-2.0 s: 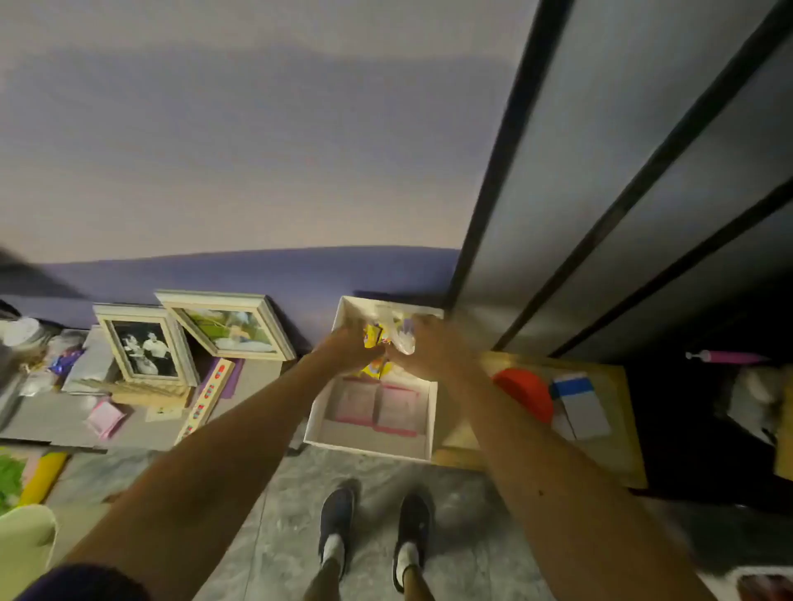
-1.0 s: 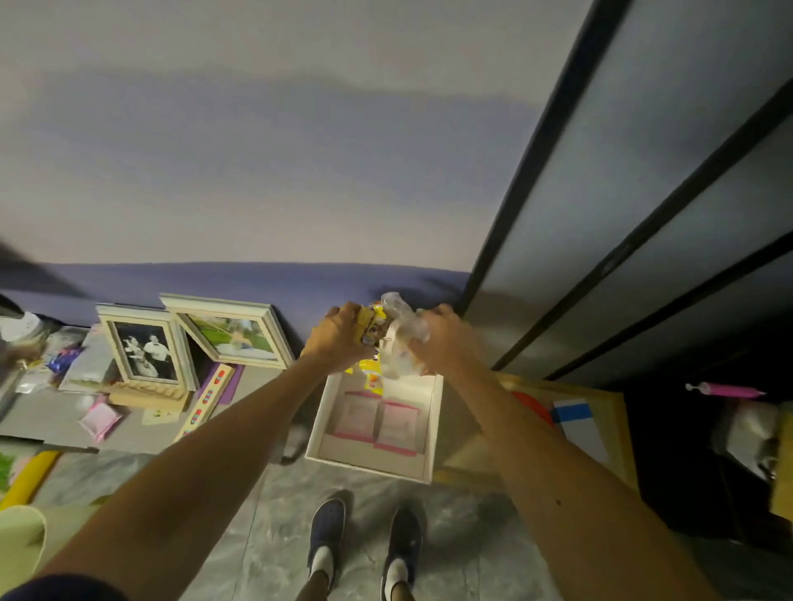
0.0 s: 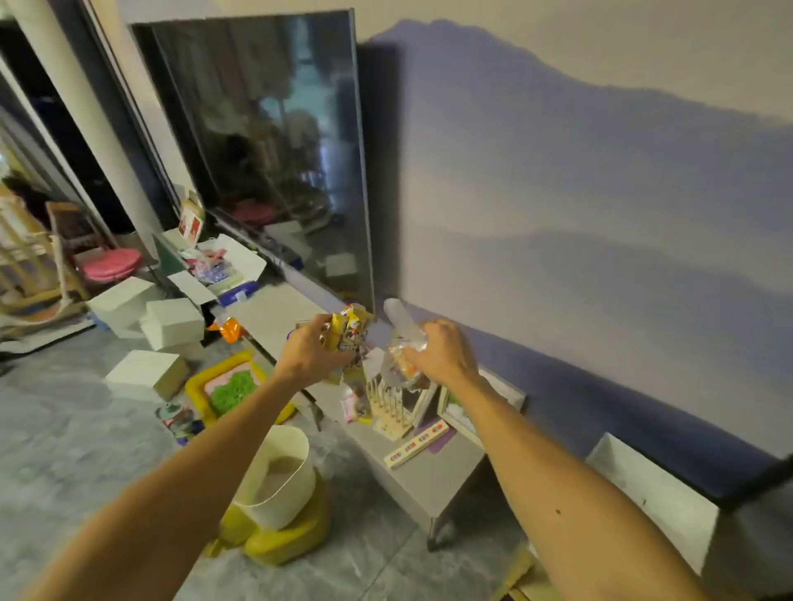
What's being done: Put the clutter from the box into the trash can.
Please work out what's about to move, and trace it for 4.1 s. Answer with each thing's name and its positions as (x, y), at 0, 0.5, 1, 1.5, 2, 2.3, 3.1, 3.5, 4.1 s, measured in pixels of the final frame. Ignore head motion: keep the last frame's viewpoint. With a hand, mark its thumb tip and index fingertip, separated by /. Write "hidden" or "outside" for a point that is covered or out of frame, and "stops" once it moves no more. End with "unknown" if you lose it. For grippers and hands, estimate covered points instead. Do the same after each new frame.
yellow snack wrappers: (347, 332) (222, 362) (225, 392) (255, 460) (258, 469) stops
clear plastic wrapper: (404, 340) (278, 365) (264, 404) (283, 461) (281, 469) (290, 471) stops
left hand: (357, 352)/(333, 318) (225, 381)/(207, 362) (230, 397)/(214, 390) (257, 457)/(242, 454) (252, 450)/(237, 449) (228, 402)/(208, 397) (176, 279)/(158, 256) (295, 309)/(288, 277) (582, 472)/(550, 396)
right hand: (400, 347)/(416, 343) (264, 365)/(281, 352) (252, 388)/(265, 380) (268, 447)/(276, 443) (268, 444)/(273, 441) (246, 398)/(270, 389) (229, 273)/(272, 247) (353, 319)/(415, 299) (671, 529)/(778, 528)

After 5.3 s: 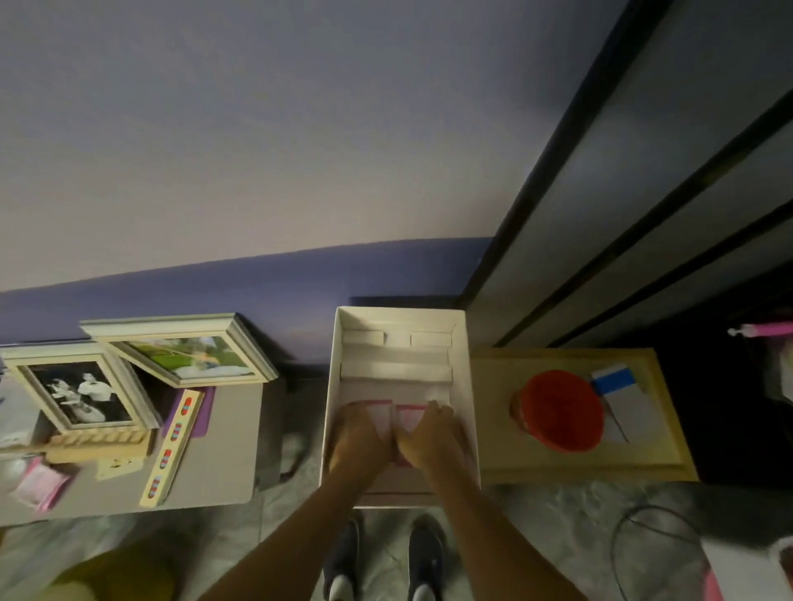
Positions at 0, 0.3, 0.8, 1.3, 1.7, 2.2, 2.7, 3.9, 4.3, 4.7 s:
pink packet: (375, 419) (374, 418) (371, 341) (321, 349) outside hidden outside outside outside outside
pink packet: (410, 420) (412, 422) (440, 351) (487, 354) outside outside outside outside stops
left hand: (396, 428)/(358, 408) (396, 417)/(364, 397) (386, 373)/(379, 354) (347, 463)/(280, 319) outside unknown
right hand: (392, 411)/(427, 412) (396, 426)/(427, 410) (417, 368)/(444, 338) (440, 407)/(544, 337) outside outside outside outside outside unknown

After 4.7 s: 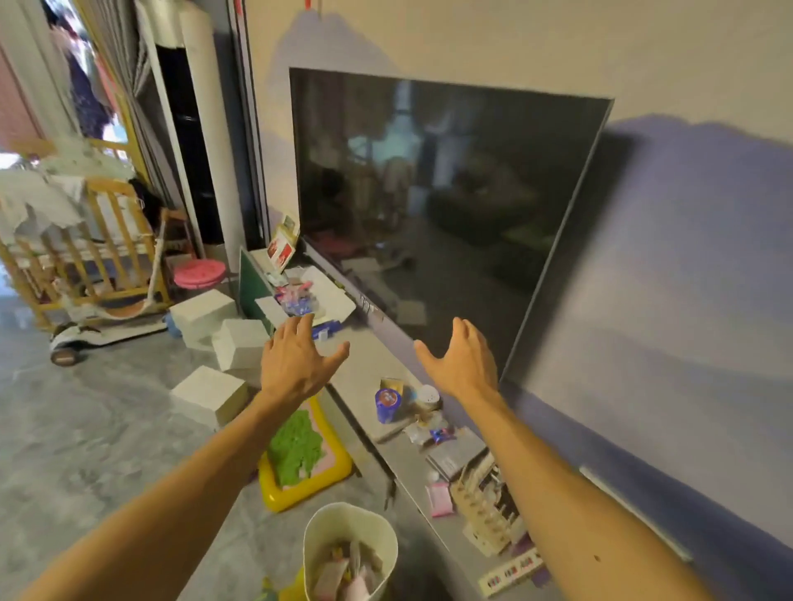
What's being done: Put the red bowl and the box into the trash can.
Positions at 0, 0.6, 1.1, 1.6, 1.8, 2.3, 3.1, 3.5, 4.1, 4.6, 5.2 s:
red bowl: outside outside outside outside outside outside outside outside outside outside (373, 582)
small white box with blue stripe: outside outside outside outside outside outside outside outside outside outside (456, 540)
left hand: (350, 338)/(311, 313) (458, 401)/(421, 344) outside unknown
right hand: (418, 340)/(462, 313) (545, 439)/(625, 424) outside unknown

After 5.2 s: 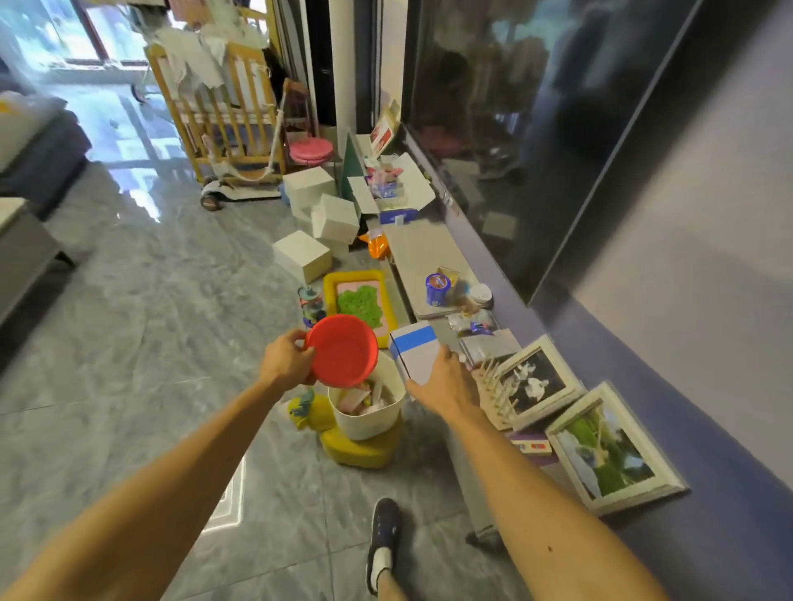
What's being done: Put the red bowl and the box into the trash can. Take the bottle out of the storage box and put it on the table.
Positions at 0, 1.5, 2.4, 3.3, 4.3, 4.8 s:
red bowl: (341, 351) (354, 357) (332, 305) hidden hidden hidden
small white box with blue stripe: (418, 351) (379, 365) (353, 311) hidden hidden hidden
left hand: (309, 352)/(314, 340) (351, 357)/(341, 351) (393, 157)/(374, 139) outside unknown
right hand: (405, 378)/(442, 351) (374, 367)/(389, 364) (430, 181)/(483, 168) unknown

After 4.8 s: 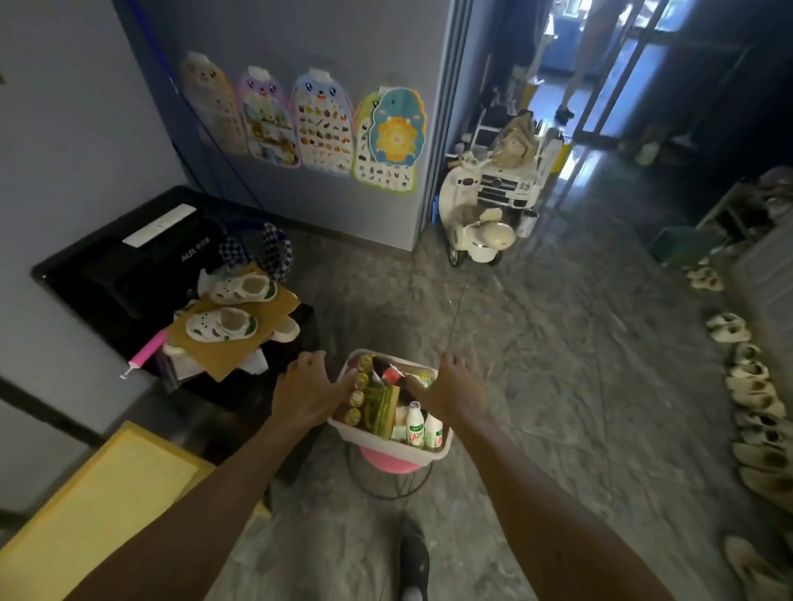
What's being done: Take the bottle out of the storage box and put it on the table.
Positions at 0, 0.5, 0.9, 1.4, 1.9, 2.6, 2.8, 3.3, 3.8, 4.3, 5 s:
cola bottle with yellow cap: (392, 375) (392, 375) (392, 375) (399, 385) (398, 369) (379, 280) (355, 259) (114, 347) outside outside outside
yellow tea bottle with white cap: (419, 375) (419, 375) (419, 375) (407, 378) (419, 381) (405, 289) (381, 260) (178, 301) outside outside outside
left hand: (359, 367)/(322, 351) (408, 339)/(378, 349) (403, 358)/(381, 370) (401, 366)/(380, 377) (410, 359)/(387, 361) (397, 277)/(369, 270) (376, 262)/(346, 247) (160, 330)/(93, 298) outside outside outside
right hand: (402, 371)/(445, 357) (416, 354)/(440, 347) (409, 376)/(421, 364) (420, 390)/(419, 374) (425, 388)/(429, 384) (406, 322)/(417, 305) (380, 303)/(392, 282) (191, 352)/(213, 315) outside outside outside

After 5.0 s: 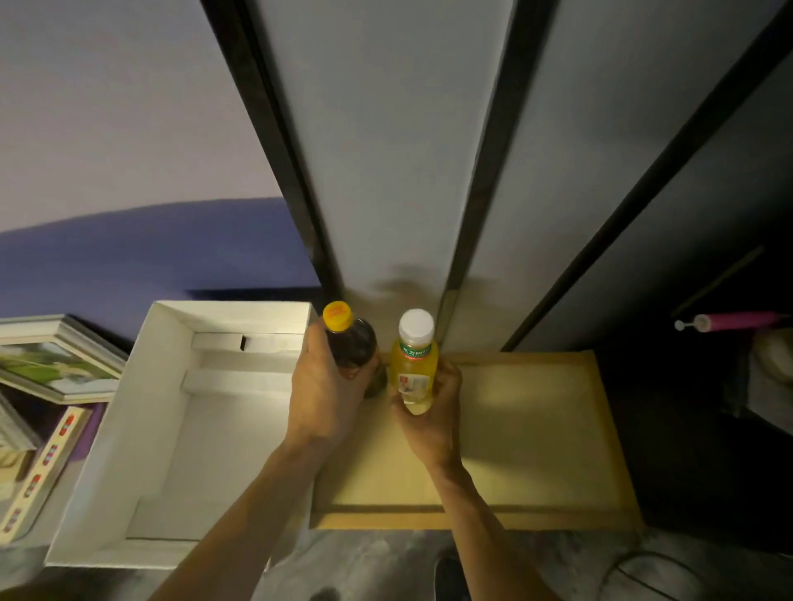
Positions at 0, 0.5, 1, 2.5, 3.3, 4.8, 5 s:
left hand: (378, 357)/(342, 321) (379, 371)/(351, 329) (397, 376)/(325, 242) unknown
right hand: (392, 398)/(432, 364) (396, 398)/(431, 366) (459, 391)/(538, 322) unknown

